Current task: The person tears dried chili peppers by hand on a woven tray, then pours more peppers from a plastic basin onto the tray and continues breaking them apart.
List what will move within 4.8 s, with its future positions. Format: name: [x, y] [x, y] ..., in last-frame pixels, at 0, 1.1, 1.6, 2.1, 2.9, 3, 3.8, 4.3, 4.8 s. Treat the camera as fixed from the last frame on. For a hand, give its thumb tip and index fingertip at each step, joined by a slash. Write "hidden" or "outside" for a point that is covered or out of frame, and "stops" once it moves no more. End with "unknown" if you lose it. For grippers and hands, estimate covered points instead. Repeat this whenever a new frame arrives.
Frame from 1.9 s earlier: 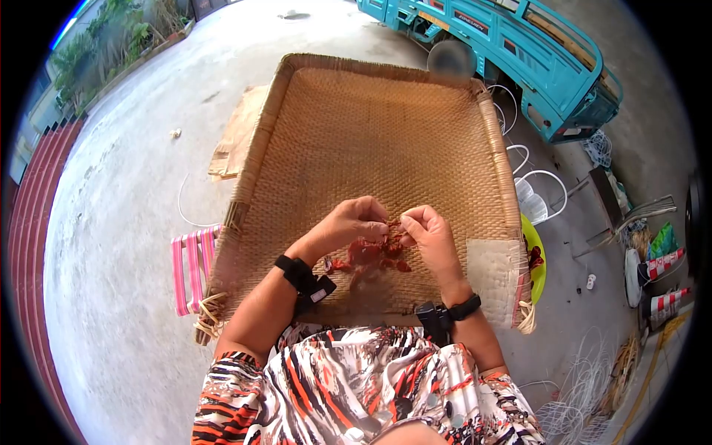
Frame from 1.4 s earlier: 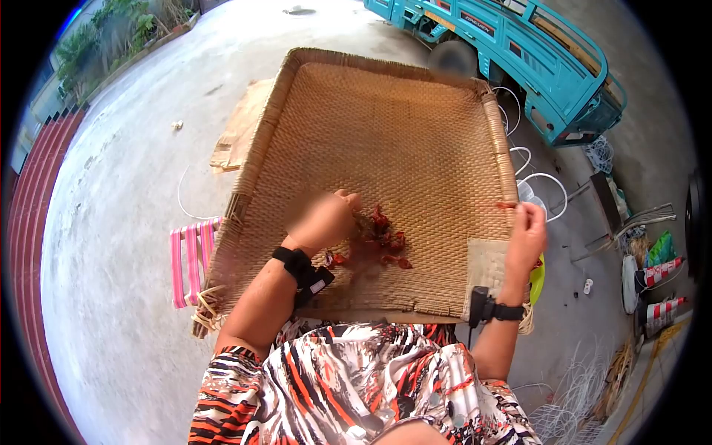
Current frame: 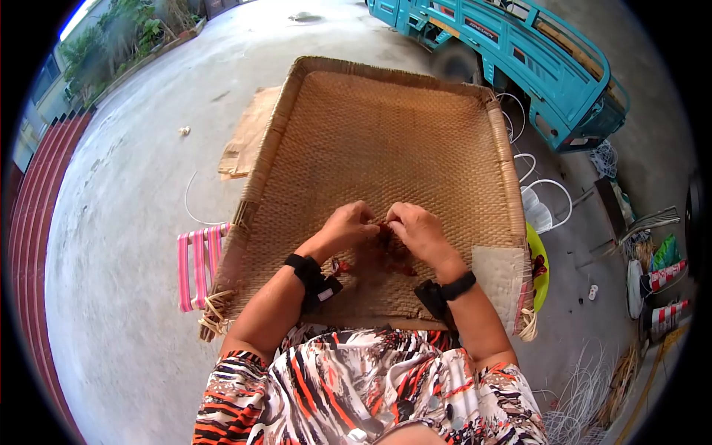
dried chili piece: [382, 227] [383, 226] [432, 204] hidden hidden hidden hidden hidden hidden
dried chili piece: hidden hidden hidden hidden hidden hidden [385, 233] [392, 235] [528, 215]
left hand: [376, 227]/[368, 220] [386, 220]/[378, 218] [376, 246]/[369, 236] [380, 226]/[374, 229] [389, 222]/[386, 222] [375, 231]/[382, 222] [378, 235]/[379, 230] [390, 232]/[387, 225] [386, 251]/[397, 243]
right hand: [391, 224]/[394, 218] [386, 229]/[380, 218] [438, 206]/[434, 200] [547, 227]/[552, 220] [416, 231]/[416, 225] [462, 216]/[464, 210] [431, 231]/[431, 216] [397, 237]/[397, 232] [532, 218]/[534, 214]

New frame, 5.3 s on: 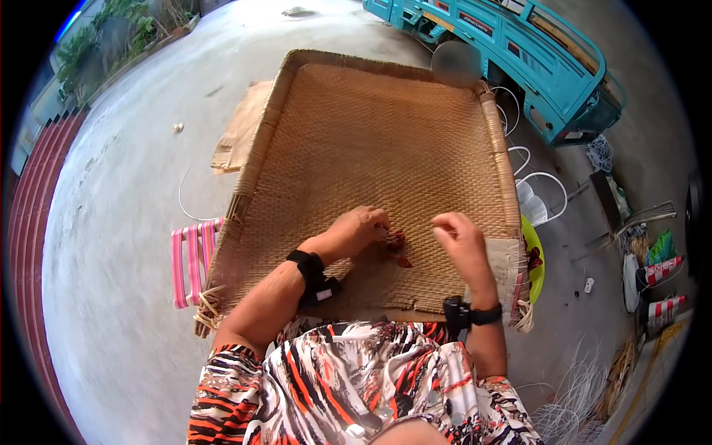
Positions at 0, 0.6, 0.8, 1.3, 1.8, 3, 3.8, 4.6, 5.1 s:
dried chili piece: [385, 230] [392, 226] [401, 226] hidden hidden hidden hidden hidden hidden
dried chili piece: hidden hidden hidden hidden [391, 238] [469, 208] hidden hidden hidden
dried chili piece: hidden hidden hidden hidden hidden [403, 261] [404, 259] [390, 236] [389, 232]
left hand: [383, 233]/[385, 227] [390, 218]/[388, 225] [394, 221]/[392, 226] [384, 241]/[389, 232] [383, 242]/[386, 237] [378, 230]/[376, 224] [382, 226]/[377, 224] [392, 231]/[391, 236] [388, 222]/[389, 225]
right hand: [437, 230]/[438, 220] [397, 232]/[399, 227] [411, 230]/[414, 224] [523, 220]/[531, 213] [406, 243]/[397, 233] [470, 214]/[473, 209] [407, 263]/[411, 251] [397, 236]/[400, 231] [397, 232]/[395, 227]

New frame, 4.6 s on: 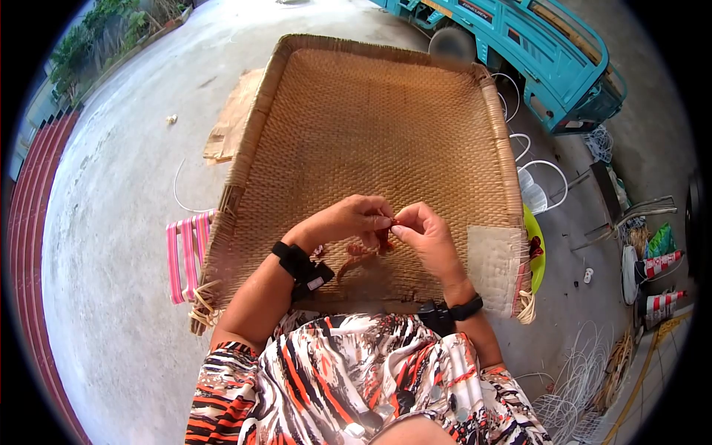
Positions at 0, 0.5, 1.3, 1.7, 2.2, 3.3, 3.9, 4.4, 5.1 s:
dried chili piece: hidden hidden [378, 225] [388, 219] [451, 198] hidden hidden hidden hidden
dried chili piece: hidden hidden hidden hidden hidden hidden hidden [393, 220] [514, 201]
left hand: [390, 220]/[389, 226] [386, 211]/[386, 214] [373, 226]/[369, 220] [385, 222]/[382, 220] [383, 226]/[382, 216] [390, 234]/[392, 229] [383, 251]/[388, 243] [390, 232]/[391, 217] [337, 225]/[329, 210]
right hand: [395, 226]/[398, 220] [395, 221]/[394, 216] [495, 203]/[499, 194] [393, 223]/[396, 216] [465, 206]/[463, 205] [401, 227]/[397, 228] [550, 216]/[556, 213] [398, 230]/[399, 221] [520, 207]/[520, 203]

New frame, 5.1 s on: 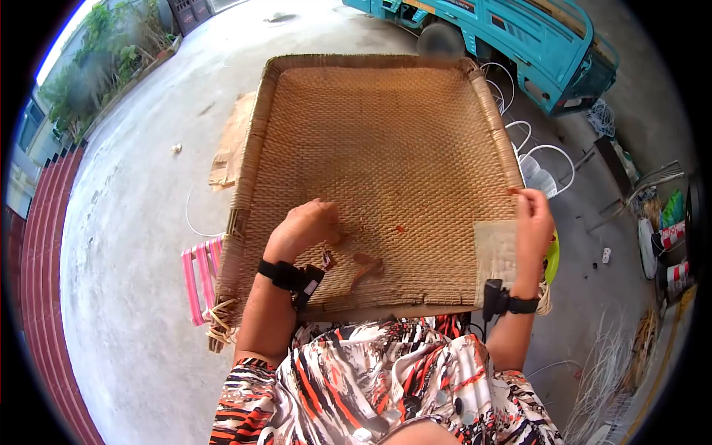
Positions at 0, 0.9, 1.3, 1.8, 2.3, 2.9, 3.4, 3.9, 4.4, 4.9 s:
dried chili piece: hidden [381, 226] [485, 195] hidden hidden hidden hidden hidden hidden hidden
dried chili piece: hidden hidden hidden [366, 237] [369, 228] [379, 226] [381, 223] [434, 202] hidden hidden
left hand: [341, 237]/[333, 223] [374, 234]/[377, 229] [364, 258]/[366, 242] [365, 246]/[362, 233] [367, 237]/[366, 226] [375, 231]/[377, 225] [378, 232]/[377, 223] [357, 244]/[356, 230] [327, 258]/[323, 240] [328, 249]/[327, 241]
right hand: [522, 197]/[522, 193] [387, 230]/[387, 226] [491, 200]/[491, 196] [463, 213]/[466, 205] [402, 229]/[406, 228] [549, 208]/[557, 205] [388, 227]/[388, 219] [442, 204]/[439, 198] [536, 205]/[546, 197] [383, 269]/[378, 256]

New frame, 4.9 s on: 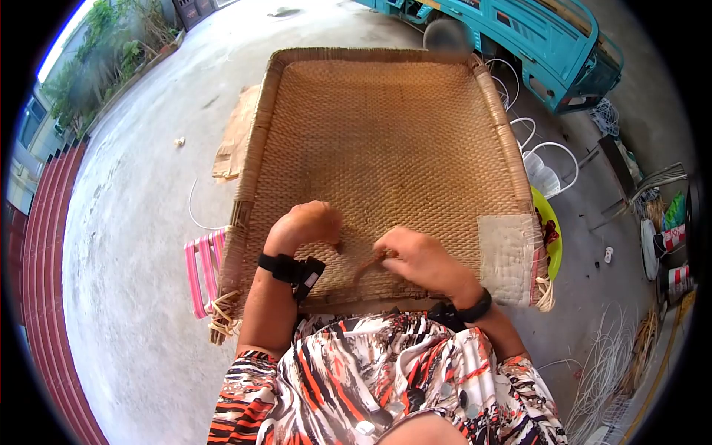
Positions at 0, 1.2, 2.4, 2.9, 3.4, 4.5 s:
dried chili piece: [373, 260] [393, 217] hidden hidden hidden hidden
left hand: [331, 242]/[331, 234] [381, 226]/[381, 228] [363, 239]/[364, 230] [361, 219]/[361, 209] [379, 216]/[382, 209] [370, 237]/[373, 227]
right hand: [386, 262]/[381, 248] [406, 208]/[399, 208] [409, 234]/[406, 222] [378, 240]/[378, 234] [388, 202]/[368, 209] [582, 255]/[587, 255]

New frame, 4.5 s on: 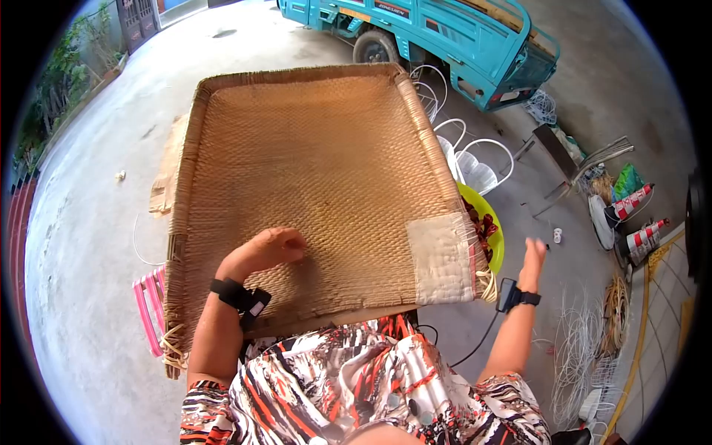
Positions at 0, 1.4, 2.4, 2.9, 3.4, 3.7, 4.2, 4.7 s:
yellow-green plastic basin: [478, 229] [480, 135] [311, 138] [359, 71] [242, 98] [81, 164] [157, 287] [170, 279]
heap of dried red chili peppers: [481, 228] [482, 132] [282, 217] [261, 224] stops
left hand: [299, 256]/[301, 247] [299, 256]/[300, 246] [220, 201]/[200, 181] [224, 183]/[208, 170] [170, 200]/[180, 187] [76, 276]/[79, 263] [152, 343]/[154, 344] [168, 336]/[172, 331]
right hand: [524, 241]/[531, 241] [516, 203]/[518, 193] [402, 187]/[409, 162] [422, 176]/[434, 156] [402, 173]/[378, 153] [388, 176]/[371, 168] [382, 180]/[370, 173] [372, 184]/[364, 177]

